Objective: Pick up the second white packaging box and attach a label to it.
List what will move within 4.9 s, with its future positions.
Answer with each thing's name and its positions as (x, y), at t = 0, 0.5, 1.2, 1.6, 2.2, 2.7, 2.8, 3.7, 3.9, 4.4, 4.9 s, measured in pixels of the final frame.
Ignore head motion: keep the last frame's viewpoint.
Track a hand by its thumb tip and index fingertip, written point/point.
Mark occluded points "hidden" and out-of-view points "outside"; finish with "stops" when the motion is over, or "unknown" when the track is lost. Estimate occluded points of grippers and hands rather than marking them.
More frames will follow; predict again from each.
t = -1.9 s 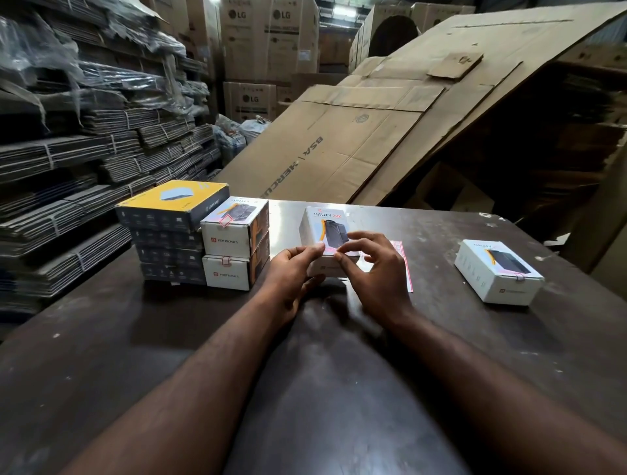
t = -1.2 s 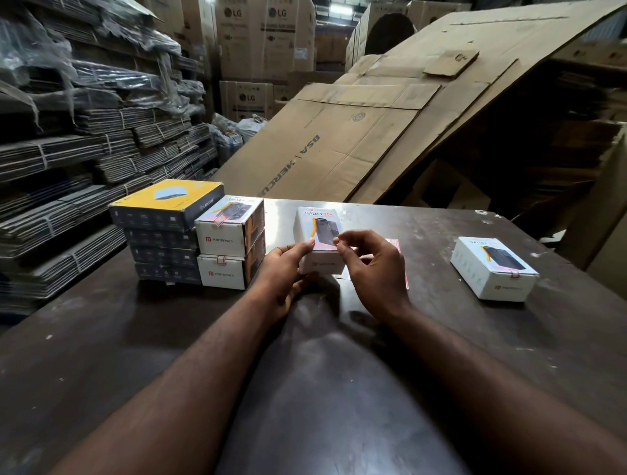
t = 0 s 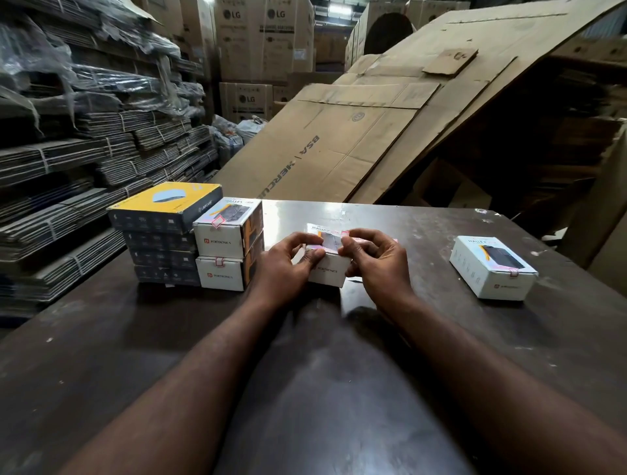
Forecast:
right hand: (343, 241)/(346, 235) (333, 249)/(333, 242) (333, 243)/(331, 247) (336, 251)/(331, 255) (338, 251)/(329, 257) (328, 250)/(330, 252) (329, 252)/(330, 253) (331, 255)/(334, 250) (329, 253)/(333, 247) (328, 263)/(330, 252) (325, 259)/(329, 251)

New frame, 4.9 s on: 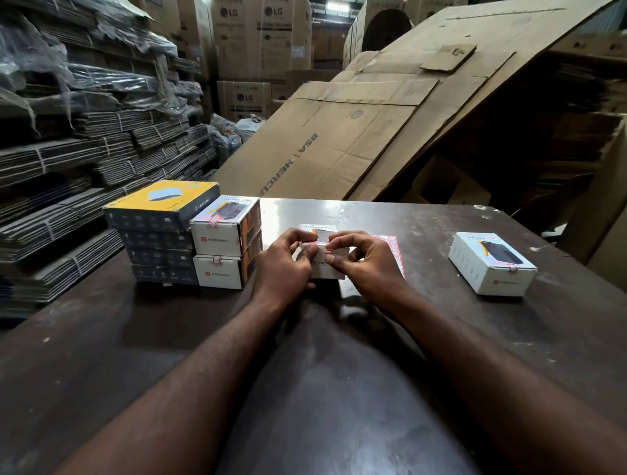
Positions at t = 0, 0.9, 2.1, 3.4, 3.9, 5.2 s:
white Portronics packaging box: (323, 254) (325, 254) (328, 253) (336, 244) (328, 240) (320, 227)
left hand: (314, 243)/(314, 237) (320, 245)/(320, 239) (320, 246)/(321, 243) (328, 243)/(330, 239) (315, 235)/(319, 230) (300, 240)/(308, 234)
right hand: (323, 257)/(326, 248) (328, 251)/(333, 248) (329, 258)/(334, 244) (345, 244)/(359, 229) (345, 224)/(352, 214) (320, 250)/(329, 228)

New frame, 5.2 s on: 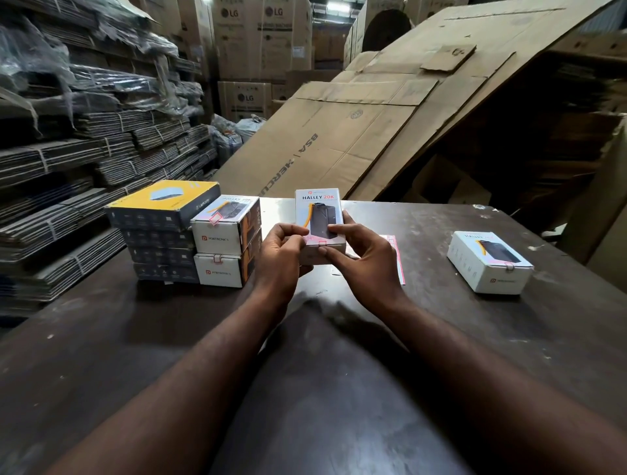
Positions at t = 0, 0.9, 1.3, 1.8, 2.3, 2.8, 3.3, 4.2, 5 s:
white Portronics packaging box: (319, 226) (326, 232) (314, 227) (325, 227) (348, 234) (330, 236) (323, 252) (329, 250) (335, 253)
left hand: (300, 239)/(307, 233) (329, 238)/(323, 230) (316, 233)/(304, 236) (332, 251)/(292, 211) (325, 254)/(323, 218) (310, 234)/(295, 217) (306, 226)/(298, 214) (316, 226)/(304, 202) (323, 231)/(320, 215)
right hand: (319, 248)/(328, 227) (335, 241)/(336, 228) (332, 239)/(323, 228) (332, 232)/(346, 229) (348, 230)/(343, 232) (340, 227)/(336, 233) (328, 238)/(335, 212) (337, 208)/(338, 211) (339, 204)/(336, 209)

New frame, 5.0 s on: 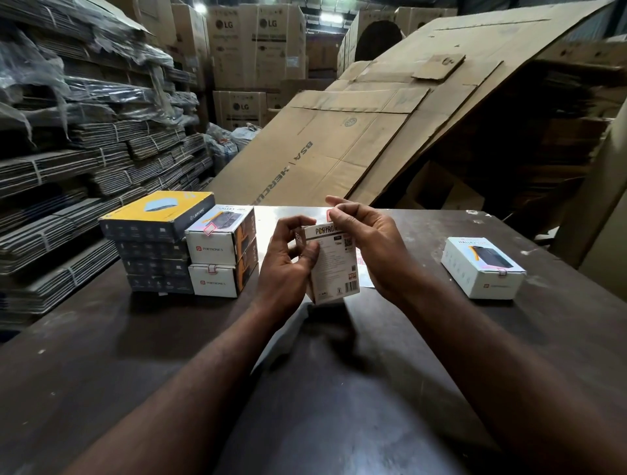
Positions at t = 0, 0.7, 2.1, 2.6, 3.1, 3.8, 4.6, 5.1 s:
left hand: (316, 240)/(314, 224) (316, 243)/(316, 224) (324, 250)/(322, 236) stops
right hand: (332, 213)/(329, 218) (338, 216)/(330, 224) (332, 237)/(334, 224) (327, 237)/(331, 230) (329, 229)/(332, 228) (329, 230)/(331, 230) (345, 233)/(331, 223) (344, 235)/(335, 224)

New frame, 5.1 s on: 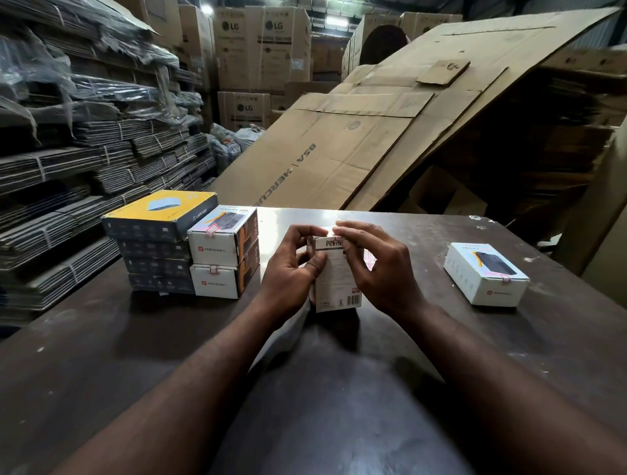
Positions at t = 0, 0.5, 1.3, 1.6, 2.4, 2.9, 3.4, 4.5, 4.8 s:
white Portronics packaging box: (335, 271) (335, 271) (324, 270) (325, 271) (326, 258) (340, 263) (329, 254) (368, 256) (437, 237)
left hand: (324, 252)/(324, 236) (323, 252)/(325, 236) (322, 235)/(302, 237) (318, 236)/(316, 234) (318, 241)/(316, 219) (322, 251)/(299, 214) (311, 250)/(306, 231) (351, 244)/(338, 252) (426, 222)/(406, 235)
right hand: (347, 238)/(339, 227) (346, 242)/(343, 228) (339, 243)/(326, 231) (340, 237)/(337, 236) (334, 254)/(336, 229) (364, 225)/(367, 231) (325, 247)/(338, 234) (376, 236)/(379, 236) (449, 214)/(444, 218)

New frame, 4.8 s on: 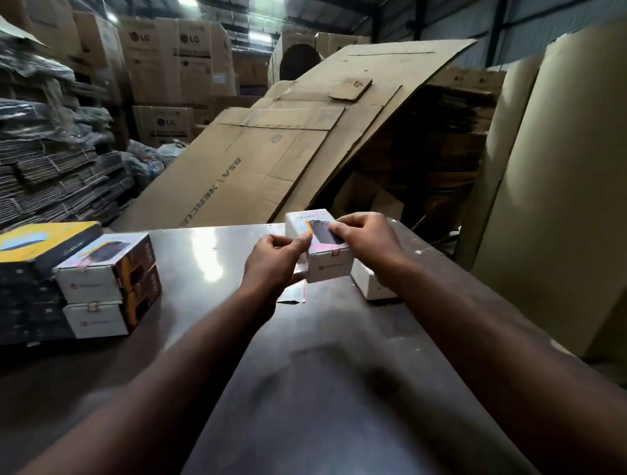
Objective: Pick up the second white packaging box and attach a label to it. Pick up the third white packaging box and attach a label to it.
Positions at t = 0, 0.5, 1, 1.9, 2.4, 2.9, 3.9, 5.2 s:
white Portronics packaging box: (319, 245) (415, 233) (419, 257) (407, 265) stops
white Portronics packaging box: (104, 265) (104, 265) (104, 265) (104, 265) (104, 265) (127, 264) (218, 258) (221, 282)
left hand: (309, 231)/(297, 245) (404, 220)/(397, 240) (411, 242)/(395, 252) (335, 243)/(322, 234) (181, 263)/(178, 248) (57, 284)/(65, 248) (174, 266)/(166, 249) (192, 270)/(186, 267)
right hand: (331, 222)/(329, 226) (417, 214)/(422, 218) (420, 243)/(425, 246) (396, 233)/(403, 225) (222, 261)/(231, 248) (91, 289)/(113, 250) (202, 281)/(211, 252) (208, 279)/(210, 276)

